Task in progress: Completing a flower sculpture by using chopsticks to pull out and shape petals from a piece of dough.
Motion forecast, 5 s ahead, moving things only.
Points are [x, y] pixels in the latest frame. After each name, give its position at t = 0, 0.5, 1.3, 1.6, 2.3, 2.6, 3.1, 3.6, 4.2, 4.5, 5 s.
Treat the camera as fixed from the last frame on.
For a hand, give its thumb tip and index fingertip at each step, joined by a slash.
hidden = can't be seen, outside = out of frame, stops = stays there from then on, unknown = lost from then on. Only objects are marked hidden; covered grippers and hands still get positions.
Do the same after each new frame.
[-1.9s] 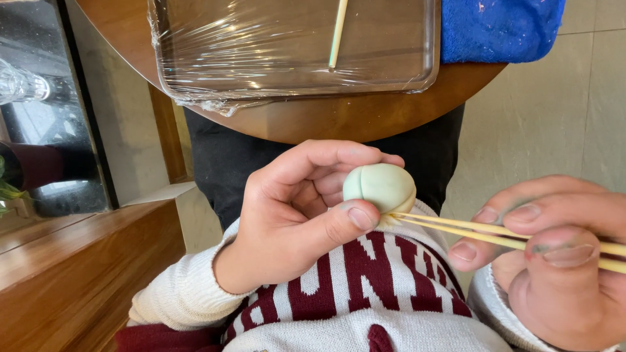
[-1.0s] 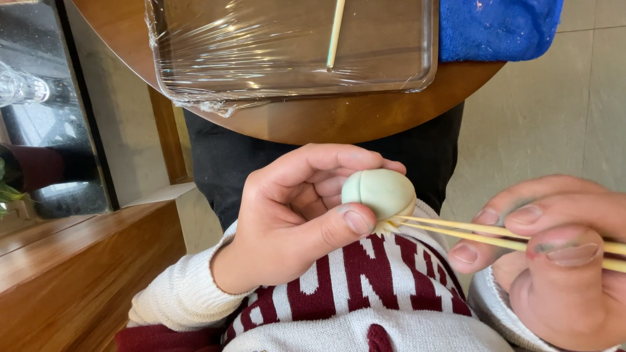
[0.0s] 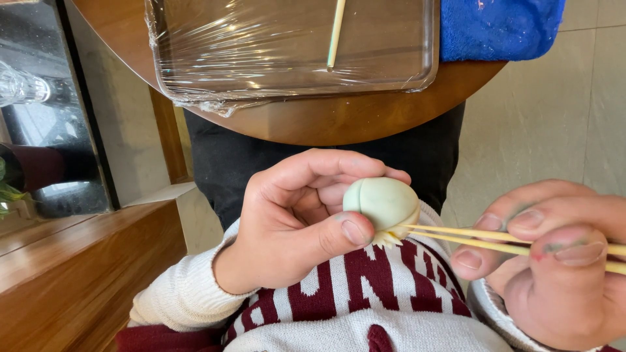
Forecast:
green and cream dough flower: [381, 205] [381, 205] [381, 205] [380, 201] [368, 168] [372, 157] [381, 155] [390, 179] [383, 176] [371, 165] [374, 165]
pair of pointed wooden chopsticks: [523, 244] [524, 244] [523, 246] [527, 245] [574, 99] [600, 65] [616, 109] [546, 238] [569, 198] [555, 120] outside
right hand: [575, 234]/[539, 221] [543, 232]/[534, 231] [488, 225]/[541, 224] [474, 233]/[541, 229] [623, 122]/[595, 113] [617, 37]/[586, 46] outside/[608, 115] [614, 266]/[567, 237] [592, 196]/[605, 188] [540, 67]/[553, 67] outside/[610, 72]

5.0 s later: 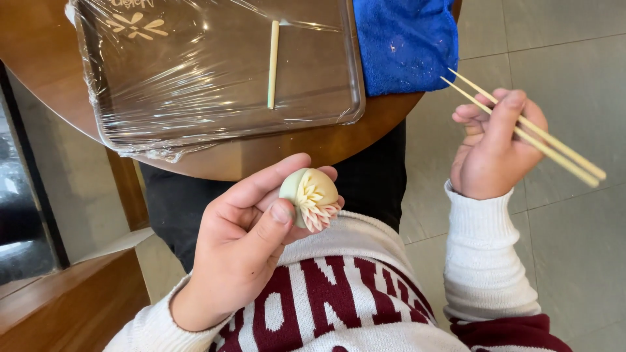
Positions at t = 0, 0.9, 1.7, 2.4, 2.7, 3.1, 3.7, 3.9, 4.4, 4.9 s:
green and cream dough flower: [310, 197] [310, 200] [317, 214] [316, 216] [316, 215] [315, 216] [307, 216] [298, 218] [298, 205] [308, 206]
pair of pointed wooden chopsticks: [523, 127] [501, 135] [450, 244] [440, 245] [441, 244] [441, 243] [465, 240] [453, 231] [457, 219] [450, 219]
left hand: [282, 205]/[303, 159] [283, 214]/[302, 158] [284, 225]/[308, 176] [286, 227]/[309, 179] [286, 228]/[308, 179] [285, 231]/[308, 179] [273, 232]/[301, 178] [262, 239]/[292, 177] [270, 228]/[291, 170] [282, 228]/[297, 171]
right hand: [506, 101]/[495, 99] [523, 136]/[496, 140] [479, 259]/[470, 250] [498, 263]/[457, 239] [504, 261]/[460, 234] [500, 254]/[457, 226] [518, 249]/[491, 227] [464, 237]/[459, 206] [473, 214]/[460, 209] [484, 214]/[463, 221]

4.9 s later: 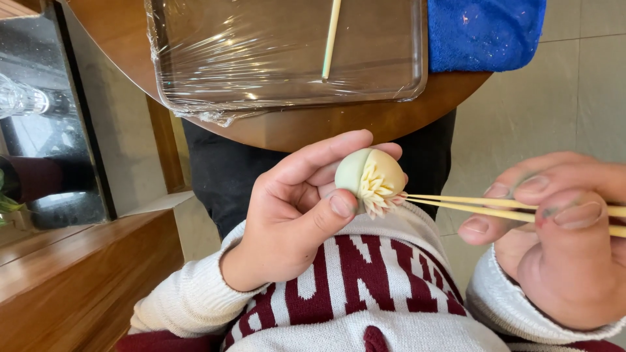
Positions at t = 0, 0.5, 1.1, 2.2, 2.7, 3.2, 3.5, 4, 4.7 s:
green and cream dough flower: [371, 179] [371, 180] [371, 180] [377, 194] [380, 199] [378, 195] [377, 192] [375, 190] [365, 149]
pair of pointed wooden chopsticks: [523, 210] [514, 209] [511, 209] [514, 220] [516, 226] [517, 227] [519, 228] [520, 227] [568, 87]
left hand: [344, 199]/[360, 143] [348, 202]/[360, 144] [348, 201]/[360, 147] [349, 215]/[366, 157] [352, 221]/[368, 162] [355, 220]/[366, 159] [355, 220]/[365, 158] [354, 216]/[363, 152] [334, 148]/[352, 110]
right hand: [571, 207]/[539, 214] [564, 200]/[533, 205] [553, 201]/[527, 202] [555, 206]/[528, 213] [562, 212]/[529, 214] [559, 214]/[532, 210] [560, 221]/[531, 222] [492, 204]/[530, 212] [568, 56]/[550, 64]

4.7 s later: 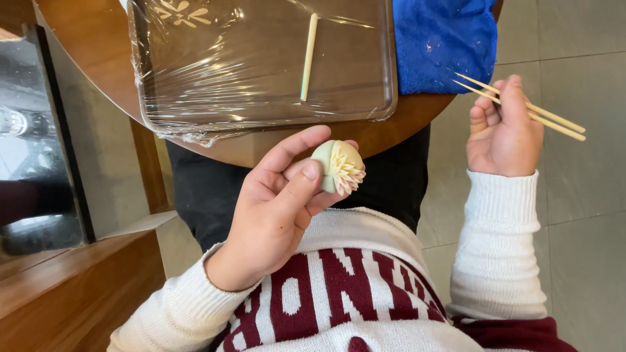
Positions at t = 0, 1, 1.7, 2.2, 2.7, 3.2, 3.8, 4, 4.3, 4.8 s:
green and cream dough flower: [339, 166] [343, 201] [338, 210] [341, 211] [343, 211] [343, 212] [342, 210] [344, 212] [345, 213] [334, 209]
pair of pointed wooden chopsticks: [520, 107] [507, 235] [459, 264] [454, 264] [452, 263] [454, 262] [475, 257] [468, 257] [460, 256] [489, 240]
left hand: [310, 166]/[326, 130] [317, 196]/[343, 159] [313, 204]/[341, 173] [318, 207]/[343, 177] [318, 207]/[345, 176] [318, 206]/[345, 176] [313, 207]/[339, 174] [316, 211]/[341, 176] [318, 212]/[343, 177] [305, 208]/[332, 174]
right hand: [518, 79]/[504, 86] [545, 247]/[524, 229] [503, 287]/[480, 241] [493, 285]/[466, 240] [486, 277]/[470, 240] [482, 273]/[466, 239] [529, 269]/[498, 245] [513, 271]/[489, 235] [498, 272]/[482, 235] [525, 253]/[509, 236]

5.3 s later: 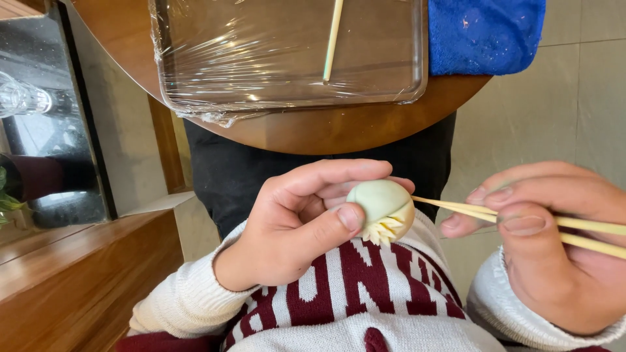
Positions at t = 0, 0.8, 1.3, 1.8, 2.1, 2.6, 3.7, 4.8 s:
green and cream dough flower: [381, 209] [375, 186] [373, 186] [372, 187] [373, 187] [373, 189] [375, 203] [377, 206]
pair of pointed wooden chopsticks: [528, 222] [522, 210] [519, 208] [513, 208] [513, 209] [513, 210] [514, 214] [513, 220]
left hand: [353, 214]/[377, 175] [355, 204]/[366, 153] [356, 207]/[364, 152] [355, 208]/[363, 155] [354, 208]/[363, 156] [353, 209]/[365, 158] [354, 226]/[366, 169] [359, 234]/[369, 175]
right hand: [518, 210]/[500, 202] [562, 196]/[526, 200] [549, 193]/[511, 200] [542, 192]/[502, 197] [543, 194]/[505, 198] [545, 196]/[517, 195] [551, 196]/[518, 202] [552, 206]/[523, 211]

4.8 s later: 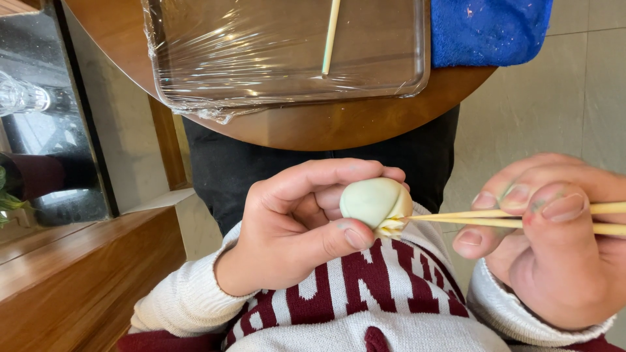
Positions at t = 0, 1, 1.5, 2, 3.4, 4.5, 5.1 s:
green and cream dough flower: [377, 205] [372, 197] [372, 202] [374, 205] [377, 162] [373, 152] [375, 164]
pair of pointed wooden chopsticks: [518, 218] [524, 221] [528, 221] [528, 226] [616, 85] [624, 23] [609, 143]
left hand: [358, 234]/[369, 173] [354, 225]/[361, 165] [353, 228]/[363, 168] [351, 230]/[366, 170] [344, 158]/[371, 124] [340, 150]/[364, 117] [338, 164]/[365, 124]
right hand: [561, 203]/[529, 209] [575, 216]/[546, 204] [485, 209]/[552, 204] [480, 216]/[548, 219] [619, 50]/[601, 60] outside/[596, 10] outside

